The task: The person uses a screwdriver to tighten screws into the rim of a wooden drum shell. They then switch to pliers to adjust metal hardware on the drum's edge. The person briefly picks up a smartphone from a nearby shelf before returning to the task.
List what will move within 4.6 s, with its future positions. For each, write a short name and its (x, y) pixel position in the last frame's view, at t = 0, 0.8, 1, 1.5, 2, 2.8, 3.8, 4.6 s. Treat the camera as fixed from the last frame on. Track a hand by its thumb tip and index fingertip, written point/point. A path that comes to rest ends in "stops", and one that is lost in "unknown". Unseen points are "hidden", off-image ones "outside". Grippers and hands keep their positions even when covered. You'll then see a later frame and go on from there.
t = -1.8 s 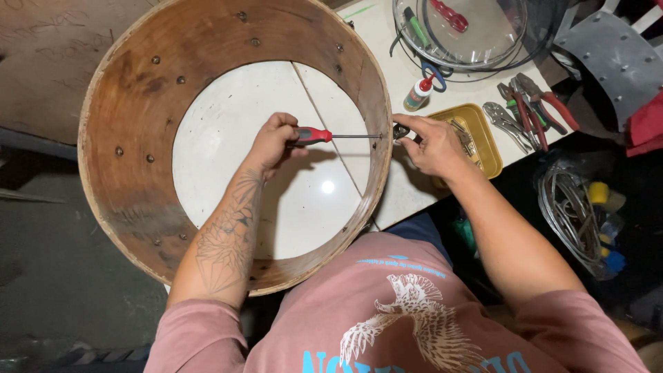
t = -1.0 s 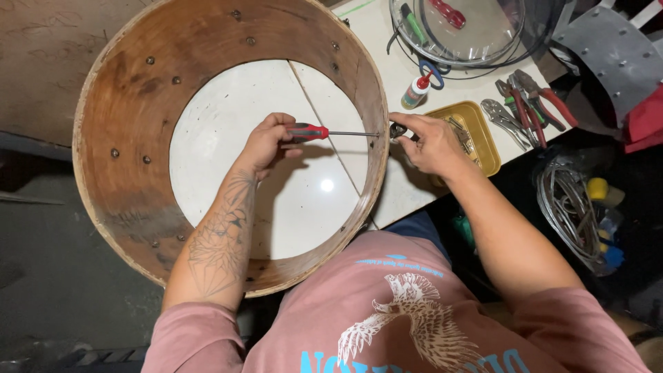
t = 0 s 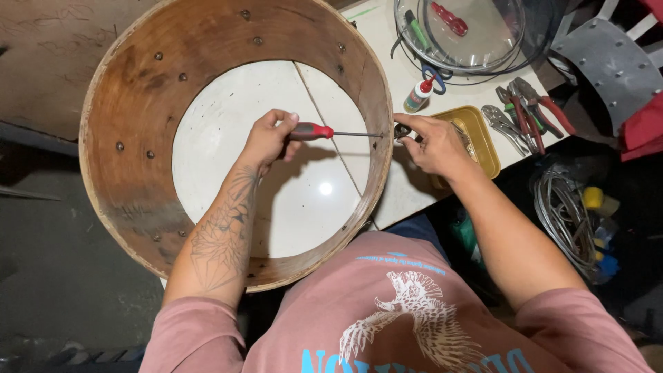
wooden drum shell: (236, 138) (236, 138) (236, 138) (236, 138) (236, 138) (236, 138) (235, 131) (239, 121)
red and grey handled screwdriver: (324, 132) (327, 133) (324, 134) (325, 134) (324, 133) (309, 127) (356, 128) (353, 141)
metal drum lug: (403, 131) (405, 131) (404, 132) (403, 132) (455, 142) (468, 159) hidden hidden
left hand: (295, 117)/(294, 119) (300, 129)/(300, 124) (296, 115)/(301, 125) (299, 132)/(299, 120) (303, 122)/(302, 130) (327, 137)/(322, 139) (374, 136)/(373, 135) (367, 146)/(365, 137)
right hand: (403, 140)/(393, 118) (406, 142)/(396, 118) (404, 142)/(394, 119) (406, 141)/(395, 118) (458, 158)/(456, 133) (466, 165)/(473, 150) (376, 163)/(385, 134) (418, 148)/(400, 158)

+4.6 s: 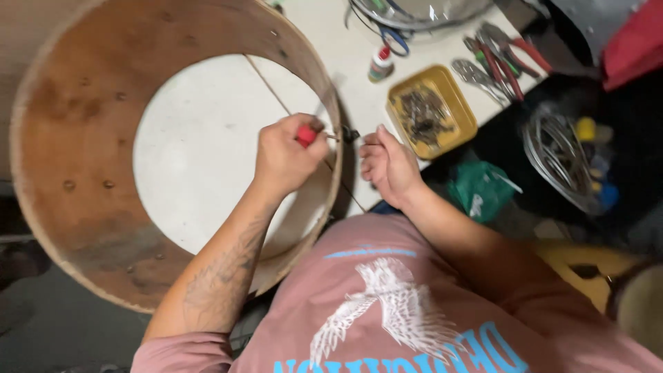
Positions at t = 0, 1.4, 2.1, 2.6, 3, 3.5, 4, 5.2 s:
wooden drum shell: (178, 140) (182, 155) (198, 154) (186, 159) (213, 149) (208, 143) (199, 154) (199, 154)
red and grey handled screwdriver: (308, 135) (148, 209) (123, 313) (72, 310) (83, 293) (52, 239) (276, 150) (293, 143)
metal drum lug: hidden hidden (288, 52) (288, 52) (288, 52) (288, 52) (353, 119) (341, 118)
left hand: (323, 137)/(320, 128) (165, 215)/(154, 200) (143, 307)/(130, 314) (116, 290)/(99, 316) (113, 281)/(106, 293) (68, 243)/(49, 242) (276, 164)/(270, 144) (288, 158)/(287, 140)
right hand: (381, 127)/(366, 140) (326, 133)/(343, 88) (338, 100)/(324, 74) (327, 146)/(323, 122) (357, 151)/(357, 115) (346, 193)/(365, 154) (369, 121)/(356, 96) (369, 120)/(359, 103)

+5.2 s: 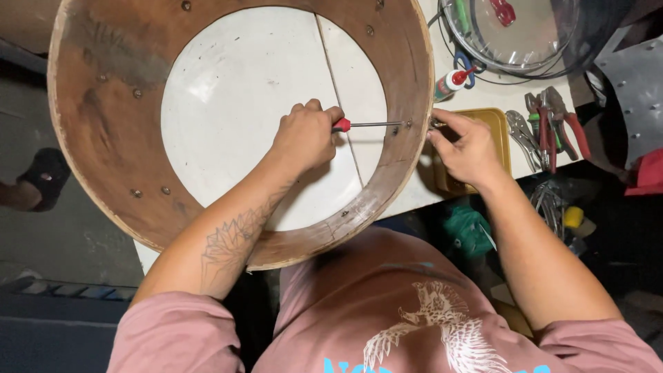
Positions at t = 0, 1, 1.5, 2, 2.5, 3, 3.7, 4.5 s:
red and grey handled screwdriver: (344, 125) (351, 114) (349, 122) (346, 117) (346, 114) stops
left hand: (333, 139)/(338, 120) (346, 110)/(345, 108) (340, 128)/(333, 108) (318, 93)/(317, 101) (313, 83)/(317, 104) (317, 106)/(322, 97) (318, 83)/(319, 97) (315, 86)/(317, 97)

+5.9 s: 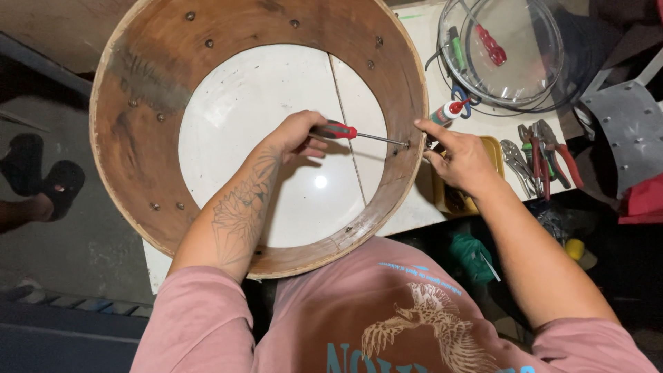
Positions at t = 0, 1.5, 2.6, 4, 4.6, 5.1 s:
red and grey handled screwdriver: (350, 133) (376, 176) stops
left hand: (328, 119)/(328, 123) (405, 138)/(405, 149) (404, 146)/(404, 138) (401, 142)/(403, 133) (401, 137)/(402, 131) (401, 144)/(404, 134)

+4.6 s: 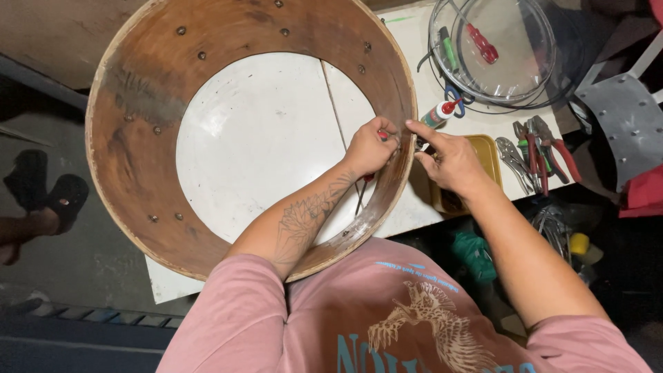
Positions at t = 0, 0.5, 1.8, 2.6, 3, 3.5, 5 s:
left hand: (392, 139)/(393, 132) (392, 146)/(395, 136) (393, 142)/(396, 133) (389, 143)/(392, 136) (397, 153)/(399, 137) (394, 142)/(395, 134) (392, 143)/(395, 134)

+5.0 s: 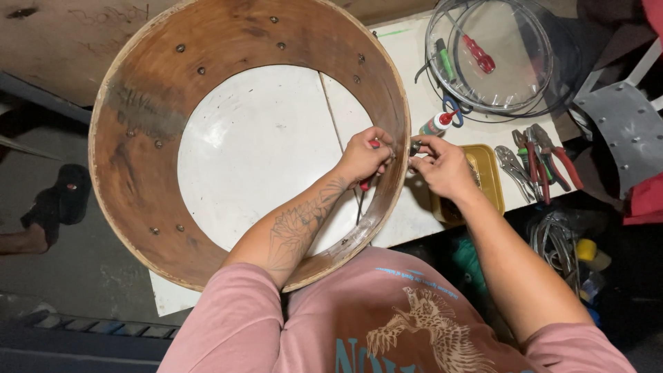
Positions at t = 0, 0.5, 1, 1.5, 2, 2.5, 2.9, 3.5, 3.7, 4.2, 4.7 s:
wooden drum shell: (250, 141) (250, 141) (250, 141) (250, 141) (250, 141) (250, 141) (233, 140) (251, 142) (257, 146) (276, 130) (254, 121)
red and grey handled screwdriver: (364, 185) (362, 185) (358, 186) (358, 179) (358, 168) (392, 153) (127, 233) (152, 284) (137, 279) (106, 190) (95, 161)
metal drum lug: (417, 147) (418, 149) (418, 152) (454, 178) (480, 186) stops
left hand: (390, 154)/(393, 145) (387, 154)/(389, 144) (391, 153)/(391, 149) (378, 143)/(368, 142) (458, 160)/(452, 156) (419, 158)/(417, 142) (173, 223)/(133, 234) (181, 273)/(165, 284) (162, 270)/(144, 271) (126, 196)/(120, 194) (116, 166)/(98, 161)
right hand: (415, 160)/(414, 141) (415, 161)/(415, 144) (415, 163)/(421, 144) (441, 187)/(453, 173) (477, 191)/(492, 181) (494, 209)/(496, 202) (453, 155)/(457, 150) (392, 94)/(388, 97) (405, 115)/(400, 116) (429, 180)/(431, 159) (407, 192)/(416, 182)

